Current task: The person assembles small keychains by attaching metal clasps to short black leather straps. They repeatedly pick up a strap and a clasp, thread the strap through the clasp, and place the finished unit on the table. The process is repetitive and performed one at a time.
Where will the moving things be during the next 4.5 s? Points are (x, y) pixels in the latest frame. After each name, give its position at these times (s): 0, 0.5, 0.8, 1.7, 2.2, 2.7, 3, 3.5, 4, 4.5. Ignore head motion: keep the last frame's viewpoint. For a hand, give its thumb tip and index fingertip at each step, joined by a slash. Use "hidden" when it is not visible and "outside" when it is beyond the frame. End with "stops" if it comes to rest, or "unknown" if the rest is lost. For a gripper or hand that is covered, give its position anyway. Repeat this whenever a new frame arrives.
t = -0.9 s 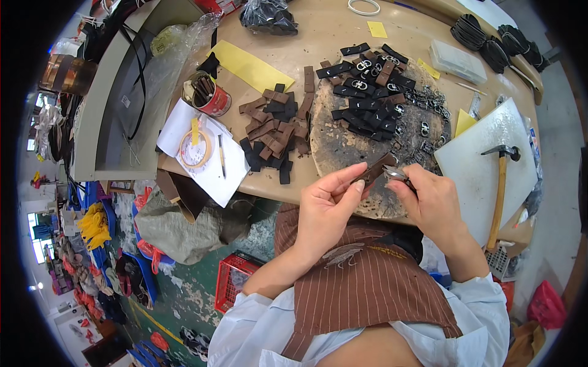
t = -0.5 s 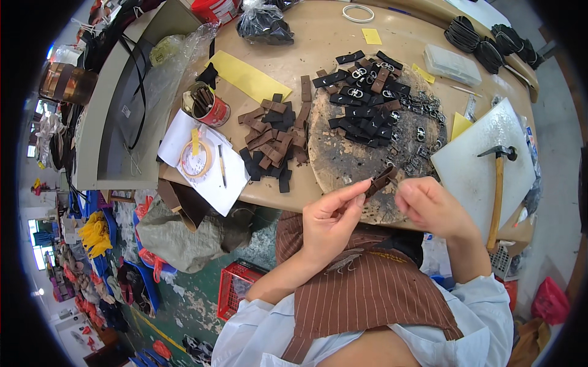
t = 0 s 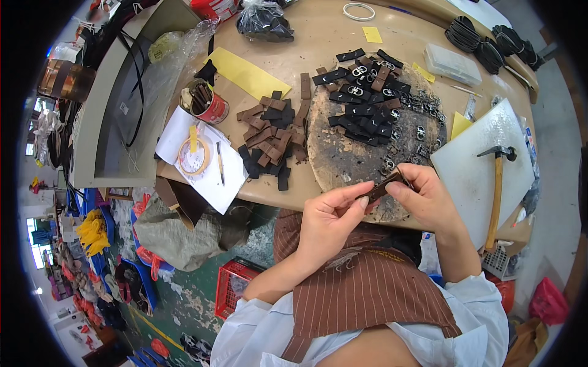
brown leather strap: (384, 185) (377, 201) (383, 198) (350, 141) (350, 141) (350, 141) (350, 141) (350, 141) (350, 141) (367, 145)
small metal pliers: hidden hidden hidden hidden (421, 194) (411, 236) (396, 221) (404, 214) (427, 194) (426, 187)
silver double-ring buckle: hidden hidden hidden hidden (388, 197) (382, 215) (374, 197) (376, 231) (371, 191) (363, 151)
white plastic board: (484, 170) (484, 170) (484, 170) (494, 175) (490, 186) stops
left hand: (364, 202)/(369, 182) (372, 209)/(373, 188) (370, 204)/(375, 191) (374, 188)/(376, 171) (379, 200)/(384, 190) (376, 216)/(380, 208) (370, 202)/(368, 187) (372, 231)/(368, 191) (365, 170)/(365, 159) (352, 157)/(357, 142)
right hand: (388, 188)/(390, 194) (387, 202)/(395, 203) (390, 200)/(388, 199) (450, 177)/(449, 165) (400, 203)/(399, 191) (388, 223)/(391, 215) (373, 214)/(381, 206) (386, 235)/(376, 223) (404, 203)/(406, 202) (407, 190)/(409, 191)

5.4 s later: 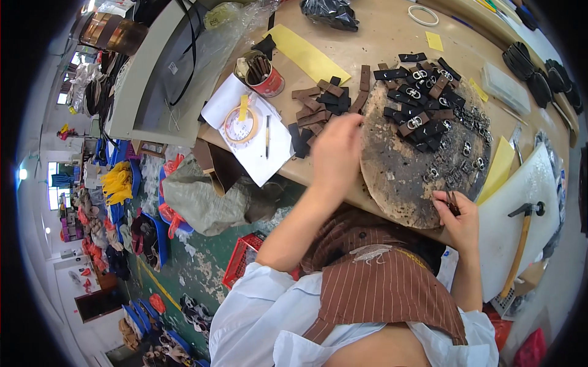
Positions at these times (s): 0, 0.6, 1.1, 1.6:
small metal pliers: (452, 204) (462, 204) (468, 215) (461, 206)
small metal clasp: (432, 197) (439, 199) (438, 207) (432, 200)
left hand: (360, 130)/(358, 119) (363, 120)/(364, 110) (424, 180)/(435, 167) (421, 190)/(432, 176)
right hand: (438, 206)/(437, 197) (444, 208)/(445, 197) (441, 216)/(448, 208) (435, 209)/(440, 202)

